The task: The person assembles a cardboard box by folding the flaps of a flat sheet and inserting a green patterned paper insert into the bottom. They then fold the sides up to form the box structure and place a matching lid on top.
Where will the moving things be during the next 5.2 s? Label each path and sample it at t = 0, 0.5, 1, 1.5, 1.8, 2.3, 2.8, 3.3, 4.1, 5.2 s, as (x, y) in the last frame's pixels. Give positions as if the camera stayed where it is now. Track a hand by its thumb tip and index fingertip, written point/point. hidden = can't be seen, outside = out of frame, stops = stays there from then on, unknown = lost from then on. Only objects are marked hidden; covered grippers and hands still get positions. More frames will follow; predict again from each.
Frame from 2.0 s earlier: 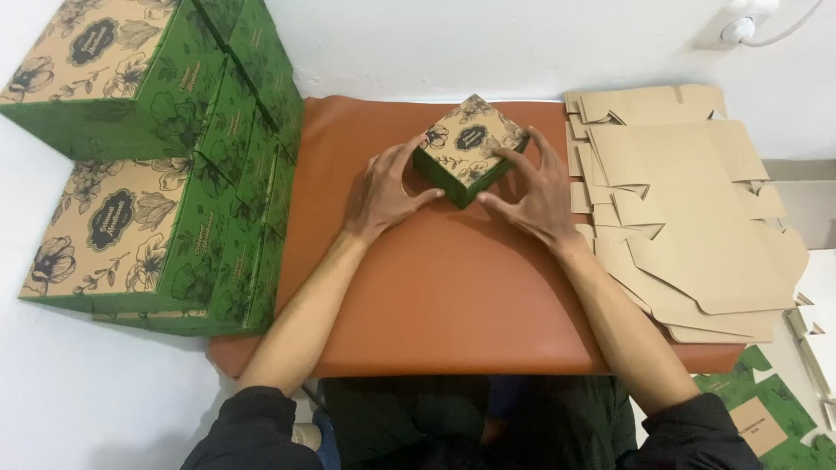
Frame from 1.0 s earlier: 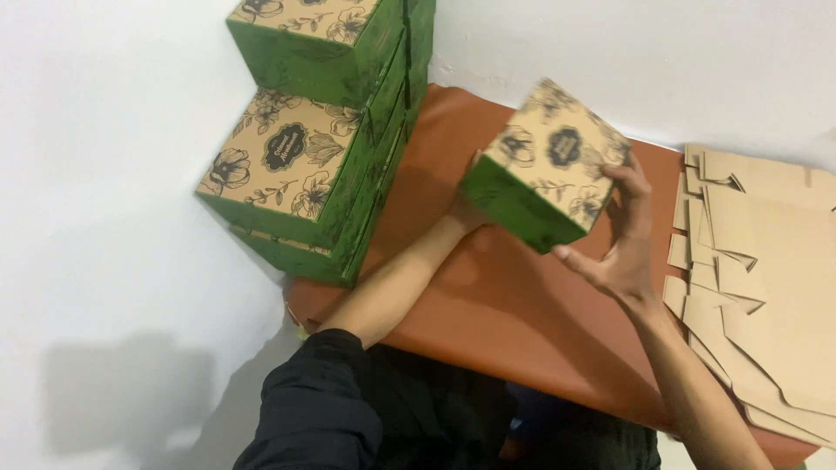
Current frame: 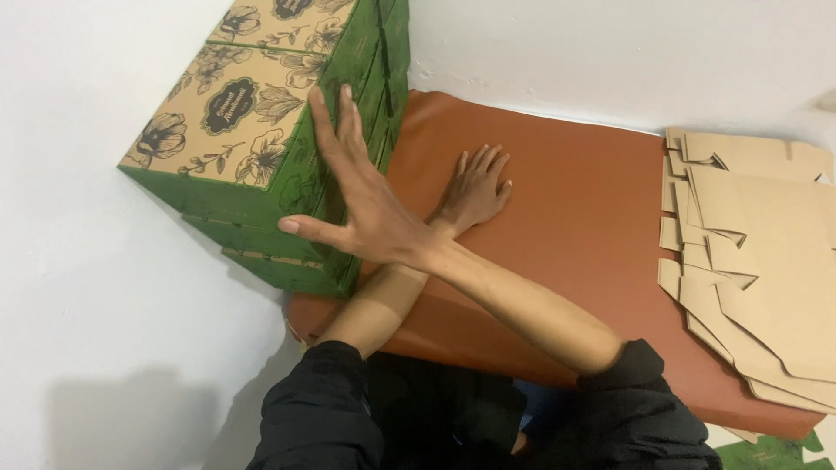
flat cardboard box blank with green printed side: (773, 268) (773, 268) (803, 277) (807, 275) (803, 260) (743, 188) (585, 173) (571, 173) (582, 171) (578, 170)
left hand: (510, 181)/(507, 155) (515, 195)/(508, 150) (511, 188)/(511, 161) (513, 185)/(512, 160) (512, 185)/(510, 161) (512, 183)/(510, 158) (534, 169)/(510, 134) (507, 180)/(502, 134) (544, 224)/(541, 191) (547, 226)/(561, 227)
right hand: (280, 221)/(316, 95) (483, 155)/(519, 89) (686, 215)/(723, 226) (750, 198)/(743, 208) (774, 177)/(765, 177) (777, 121)/(750, 123) (540, 131)/(540, 118) (609, 219)/(616, 193) (625, 211)/(641, 186) (600, 234)/(597, 219)

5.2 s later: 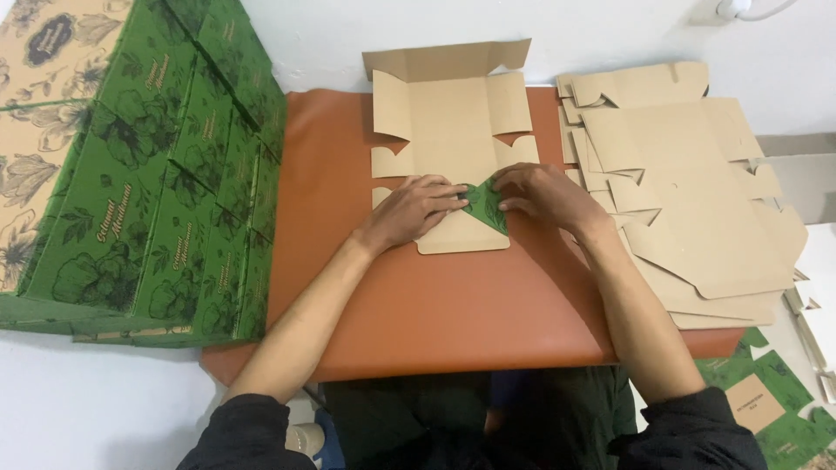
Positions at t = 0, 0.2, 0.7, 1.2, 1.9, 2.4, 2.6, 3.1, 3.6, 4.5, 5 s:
left hand: (449, 211)/(464, 208) (449, 211)/(464, 208) (448, 212)/(465, 208) (429, 183)/(433, 180) (406, 155)/(416, 153) (422, 199)/(434, 182) (412, 187)/(419, 176) (410, 195)/(413, 192) (413, 234)/(416, 227) (429, 223)/(454, 169) (412, 226)/(419, 204)
right hand: (500, 208)/(495, 193) (499, 213)/(498, 194) (503, 234)/(501, 198) (480, 218)/(488, 203) (470, 210)/(470, 195) (472, 208)/(458, 201) (475, 209)/(462, 205) (473, 209)/(462, 206) (475, 209)/(463, 206) (494, 201)/(482, 177) (516, 202)/(498, 198)

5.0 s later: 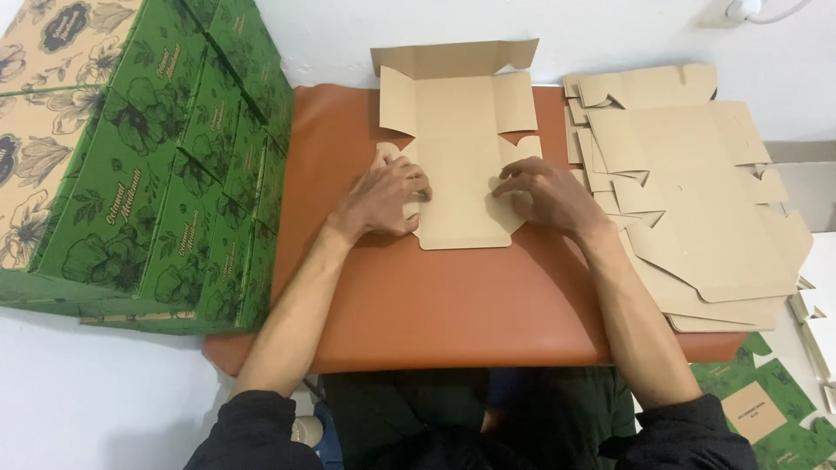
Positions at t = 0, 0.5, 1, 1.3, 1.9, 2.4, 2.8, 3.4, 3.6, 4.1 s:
left hand: (416, 221)/(423, 200) (438, 234)/(434, 212) (453, 237)/(438, 209) (451, 237)/(438, 208) (451, 238)/(438, 209) (462, 220)/(446, 206) (457, 221)/(459, 200) (453, 220)/(464, 189) (454, 219)/(468, 176) (456, 217)/(463, 186)
right hand: (520, 200)/(502, 196) (471, 235)/(495, 201) (464, 229)/(496, 199) (462, 232)/(496, 199) (487, 237)/(493, 200) (488, 198)/(493, 189) (511, 177)/(525, 140) (497, 174)/(483, 159) (494, 179)/(482, 166) (489, 179)/(484, 177)

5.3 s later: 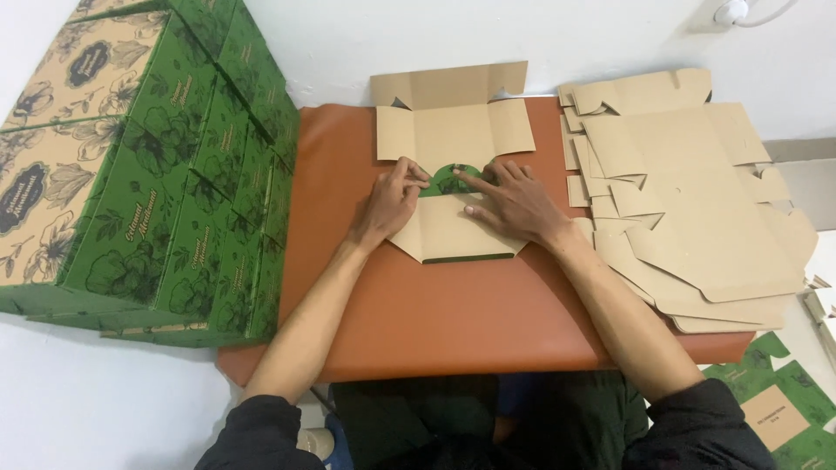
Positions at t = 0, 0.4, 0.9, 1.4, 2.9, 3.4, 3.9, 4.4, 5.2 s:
flat cardboard box blank with green printed side: (456, 164) (456, 166) (455, 166) (456, 165) (485, 151) (459, 172) stops
left hand: (409, 192)/(419, 180) (400, 187)/(421, 182) (419, 197)/(425, 192) (409, 193)/(392, 143) (431, 176)/(387, 115) (413, 180)/(397, 146) (456, 209)/(458, 175) (463, 218)/(456, 177) (457, 218)/(459, 177)
right hand: (466, 207)/(461, 175) (460, 211)/(459, 185) (459, 210)/(458, 185) (520, 182)/(513, 144) (544, 134)/(555, 143) (487, 182)/(508, 154) (472, 193)/(464, 168) (461, 208)/(463, 168) (459, 216)/(462, 167)

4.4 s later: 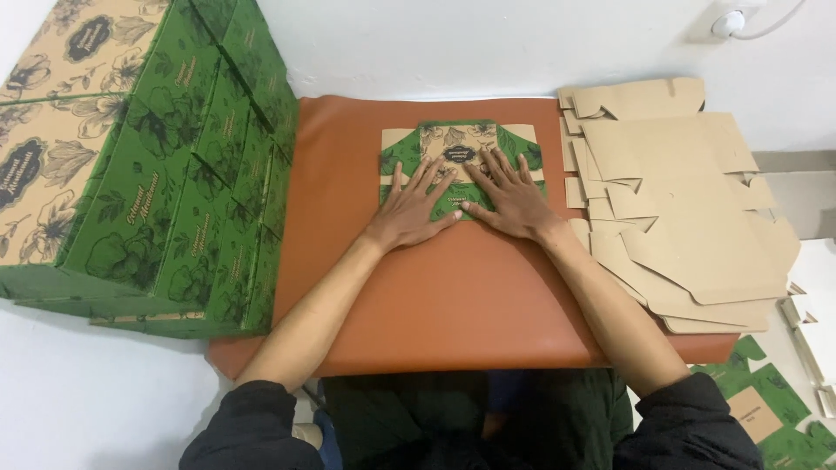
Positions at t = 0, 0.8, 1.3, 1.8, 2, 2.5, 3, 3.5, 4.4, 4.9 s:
flat cardboard box blank with green printed side: (460, 170) (459, 169) (460, 170) (463, 163) (462, 165) (458, 169) (458, 177) (459, 179) (447, 199) (440, 204)
left hand: (463, 215)/(457, 175) (457, 215)/(459, 174) (434, 188)/(402, 139) (420, 173)/(398, 115) (414, 172)/(402, 143) (403, 201)/(439, 182) (436, 214)/(441, 187) (462, 211)/(450, 179) (429, 215)/(434, 196) (439, 214)/(435, 181)
right hand: (461, 205)/(463, 166) (459, 213)/(462, 165) (490, 179)/(513, 138) (497, 172)/(535, 108) (504, 169)/(524, 143) (522, 176)/(480, 179) (472, 200)/(462, 185) (476, 189)/(465, 183) (478, 188)/(477, 181) (477, 227)/(480, 222)

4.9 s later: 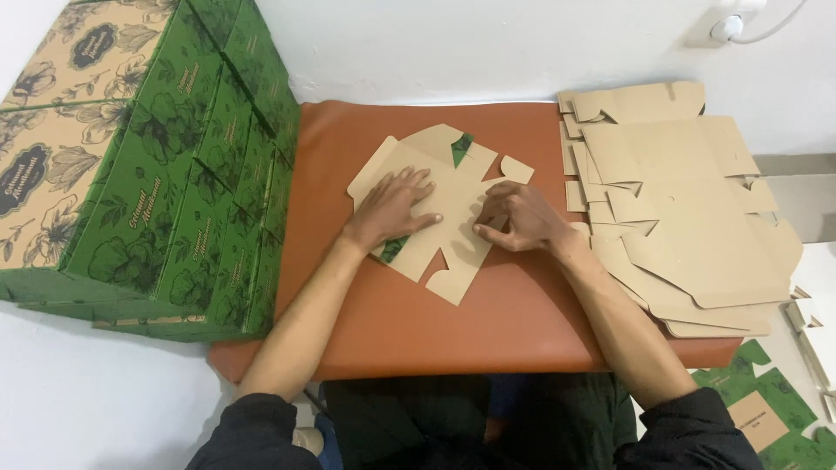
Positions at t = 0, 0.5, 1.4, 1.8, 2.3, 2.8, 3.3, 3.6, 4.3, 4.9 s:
flat cardboard box blank with green printed side: (440, 209) (454, 229) (457, 191) (459, 179) stops
left hand: (439, 219)/(435, 186) (441, 229)/(472, 213) (453, 244)/(461, 207) (455, 221)/(451, 190) (455, 221)/(450, 187) (458, 214)/(453, 192) (464, 235)/(451, 190) (458, 229)/(448, 193) (432, 179)/(437, 185) (421, 218)/(423, 202)
right hand: (477, 231)/(481, 226) (465, 227)/(455, 181) (519, 167)/(511, 140) (525, 181)/(544, 192) (516, 167)/(516, 180) (490, 231)/(485, 221) (503, 235)/(499, 226) (501, 242)/(492, 231) (486, 241)/(489, 231) (482, 241)/(462, 239)

